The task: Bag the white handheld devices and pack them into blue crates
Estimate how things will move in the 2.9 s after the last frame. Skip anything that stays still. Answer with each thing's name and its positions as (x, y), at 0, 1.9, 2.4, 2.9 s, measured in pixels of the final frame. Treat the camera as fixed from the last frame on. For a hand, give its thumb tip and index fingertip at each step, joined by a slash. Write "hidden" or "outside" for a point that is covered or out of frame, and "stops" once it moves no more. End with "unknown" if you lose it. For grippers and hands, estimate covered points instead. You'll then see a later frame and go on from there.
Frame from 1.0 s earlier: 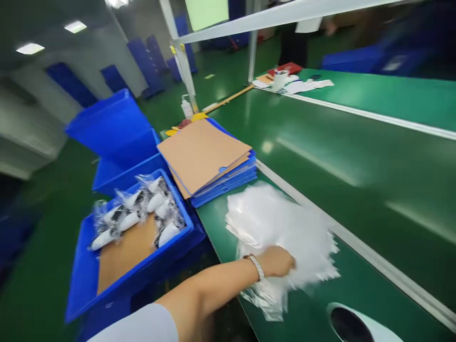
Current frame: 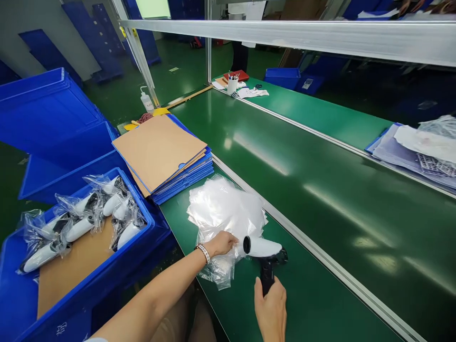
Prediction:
white and black handheld scanner: (265, 256) hidden hidden (86, 236)
clear plastic bag: (219, 256) hidden hidden (97, 251)

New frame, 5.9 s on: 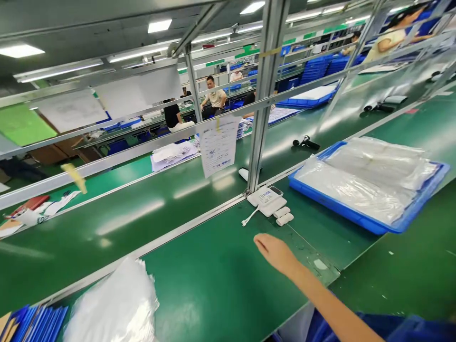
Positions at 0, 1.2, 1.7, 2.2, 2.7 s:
white and black handheld scanner: (247, 175) (283, 159) outside hidden hidden
right hand: (258, 241)/(256, 245) (286, 171)/(285, 170) outside unknown

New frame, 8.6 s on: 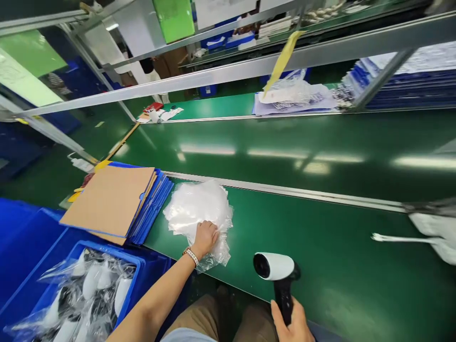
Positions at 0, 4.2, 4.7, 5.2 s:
right hand: (268, 294)/(276, 289) (196, 334)/(198, 320) outside outside

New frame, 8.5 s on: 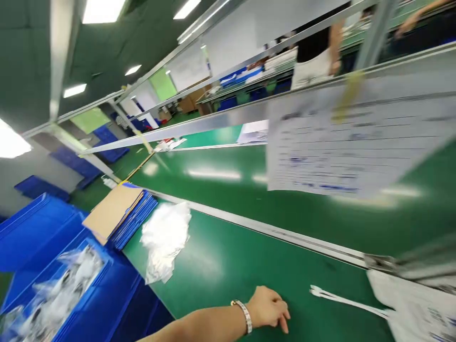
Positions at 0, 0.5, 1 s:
left hand: (284, 309)/(286, 322) (173, 253)/(172, 250) (170, 263)/(171, 257)

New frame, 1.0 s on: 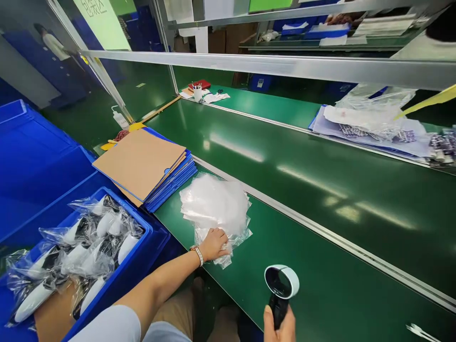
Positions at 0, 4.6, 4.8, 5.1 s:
right hand: (270, 304)/(282, 299) (174, 327)/(178, 314) (196, 339)/(195, 323) outside/(212, 325)

